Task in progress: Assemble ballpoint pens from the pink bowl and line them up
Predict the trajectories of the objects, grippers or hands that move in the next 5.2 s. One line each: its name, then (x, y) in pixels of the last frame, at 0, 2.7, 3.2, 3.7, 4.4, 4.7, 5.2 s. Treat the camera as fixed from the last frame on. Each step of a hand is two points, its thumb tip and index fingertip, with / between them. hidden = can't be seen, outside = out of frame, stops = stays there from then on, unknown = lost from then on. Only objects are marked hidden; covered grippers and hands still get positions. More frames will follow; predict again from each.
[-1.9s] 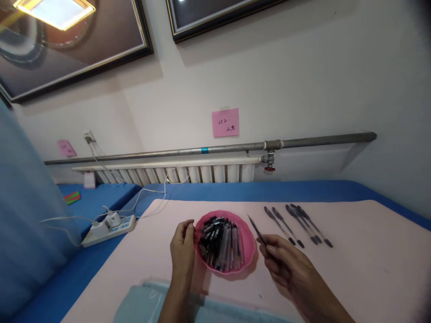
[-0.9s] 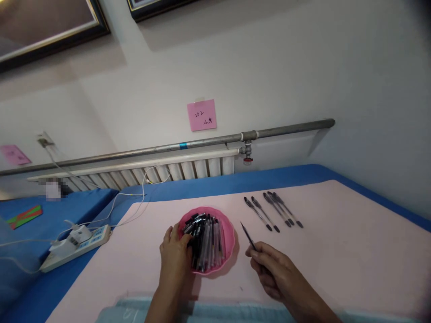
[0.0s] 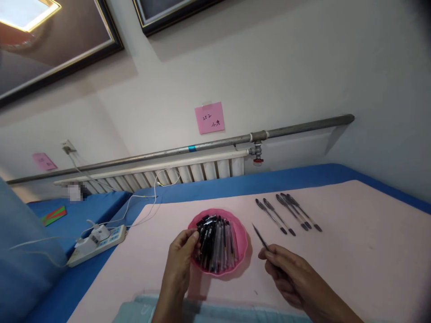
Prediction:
clear pen with black grip: (267, 249) hidden hidden (274, 242) (309, 253) (284, 259) (271, 274)
silver pen tip cone: hidden hidden hidden hidden (274, 260) (259, 246) (246, 248)
left hand: (199, 231)/(200, 233) (201, 223)/(210, 220) (210, 222)/(216, 220) (211, 216)/(214, 216) (277, 260)/(270, 253) (260, 249)/(256, 244) (245, 248)/(242, 244)

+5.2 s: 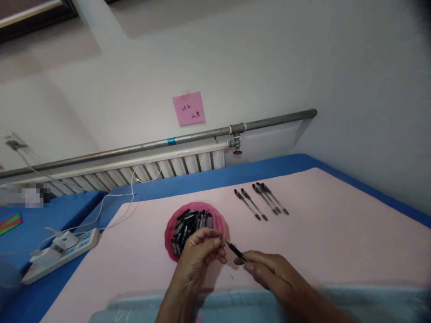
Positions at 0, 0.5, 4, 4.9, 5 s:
clear pen with black grip: (244, 259) (244, 267) hidden (253, 244) (253, 244)
silver pen tip cone: (222, 238) (224, 251) hidden (238, 223) (238, 224)
left hand: (221, 239)/(219, 234) (225, 247)/(226, 242) (198, 225)/(202, 226) (180, 244)/(183, 238) (178, 243)/(182, 238)

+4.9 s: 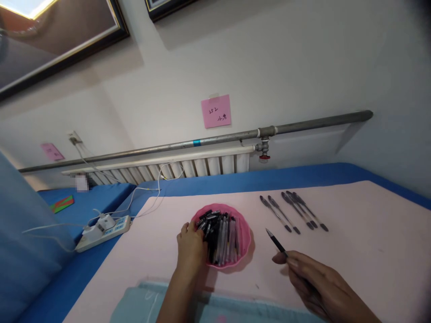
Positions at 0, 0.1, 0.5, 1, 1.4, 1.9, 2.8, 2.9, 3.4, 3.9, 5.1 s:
clear pen with black grip: (286, 257) (286, 256) (287, 257) (287, 257) (318, 261) (317, 257) (300, 256) (300, 255) (300, 257) (299, 257) (294, 261)
silver pen tip cone: (268, 231) (268, 232) (268, 231) (268, 232) (324, 222) (345, 230) (328, 236) (326, 236) (327, 237) (327, 238) (324, 241)
black pen end plug: hidden hidden hidden hidden (246, 252) (295, 281) (275, 274) (276, 273) (275, 274) (273, 274) (267, 279)
left hand: (202, 243)/(206, 238) (201, 241)/(204, 237) (203, 241)/(207, 234) (209, 243)/(214, 239) (248, 255)/(245, 251) (297, 284)/(293, 277) (279, 270)/(270, 275) (281, 273)/(269, 273) (277, 269)/(271, 275) (272, 263)/(274, 275) (266, 260)/(269, 284)
right hand: (283, 254)/(272, 259) (283, 253)/(273, 260) (283, 253)/(274, 259) (283, 253)/(274, 260) (310, 244)/(305, 246) (311, 247)/(309, 251) (295, 253)/(290, 252) (293, 249)/(290, 254) (291, 249)/(289, 254) (291, 249)/(290, 255) (292, 257)/(286, 253)

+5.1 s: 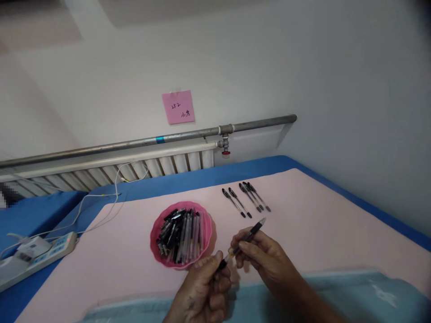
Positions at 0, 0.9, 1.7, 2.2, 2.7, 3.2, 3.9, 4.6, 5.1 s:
clear pen with black grip: (242, 243) (244, 244) (244, 243) (244, 240) (251, 233) (249, 237) (221, 267) (215, 265) (223, 267)
silver pen tip cone: (263, 221) (264, 223) (264, 223) (263, 222) (260, 209) (256, 209) (205, 242) hidden hidden
black pen end plug: (222, 266) (224, 265) (224, 263) (224, 260) (240, 258) (241, 264) hidden hidden (242, 310)
clear and black pen cap: hidden hidden hidden hidden hidden hidden (188, 228) (197, 234) (208, 237)
left hand: (221, 248)/(224, 269) (226, 249)/(222, 268) (226, 250)/(220, 265) (224, 249)/(221, 266) (199, 235)/(200, 243) (165, 228)/(172, 225) (188, 233)/(186, 228) (195, 236)/(193, 231) (213, 244)/(212, 241)
right hand: (240, 240)/(236, 238) (237, 239)/(241, 245) (237, 242)/(233, 241) (236, 240)/(233, 241) (242, 227)/(244, 237) (238, 230)/(242, 244) (216, 275)/(223, 289) (216, 276)/(227, 291) (219, 265)/(226, 280)

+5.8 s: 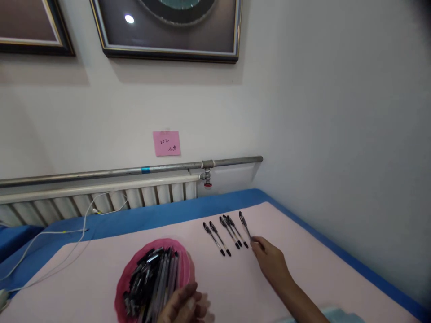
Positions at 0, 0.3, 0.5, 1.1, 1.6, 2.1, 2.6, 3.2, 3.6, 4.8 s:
clear pen with black grip: (248, 231) (241, 228) (239, 228) stops
clear and black pen cap: (242, 219) (235, 220) (233, 220) hidden hidden hidden hidden hidden hidden hidden
clear pen barrel: hidden hidden hidden hidden hidden (143, 263) (155, 264) (169, 266) (186, 280) (197, 265)
black ink refill: hidden hidden hidden hidden hidden hidden hidden (170, 246) (192, 252) (206, 244)
right hand: (252, 240)/(247, 240) (251, 234)/(246, 235) (246, 233)/(243, 237) (244, 237)/(238, 235) (198, 254)/(193, 255) (200, 257)/(195, 260) (201, 261)/(194, 263) (199, 262)/(192, 265) (190, 270)/(193, 276) (196, 259)/(196, 270)

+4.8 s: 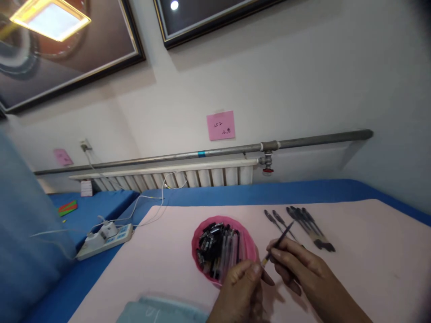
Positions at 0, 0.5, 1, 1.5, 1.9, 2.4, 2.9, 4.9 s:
clear pen barrel: (273, 251) (263, 264) (276, 256) (278, 254) (278, 254) (278, 253) (278, 251) (278, 272)
black ink refill: (284, 233) (269, 254) (283, 244) (284, 242) (285, 243) (285, 242) (292, 243) (285, 260)
black pen end plug: hidden hidden hidden hidden hidden hidden (240, 250) (261, 293)
left hand: (257, 260)/(265, 280) (256, 257)/(272, 284) (199, 242)/(203, 242) (189, 234)/(195, 229) (197, 247)/(201, 242) (199, 243)/(202, 245) (238, 245)/(235, 244) (256, 293)/(258, 287)
right hand: (273, 245)/(273, 256) (259, 265)/(254, 265) (279, 241)/(278, 244) (280, 239)/(279, 242) (280, 241)/(279, 243) (281, 240)/(280, 244) (285, 239)/(286, 245) (278, 257)/(280, 263)

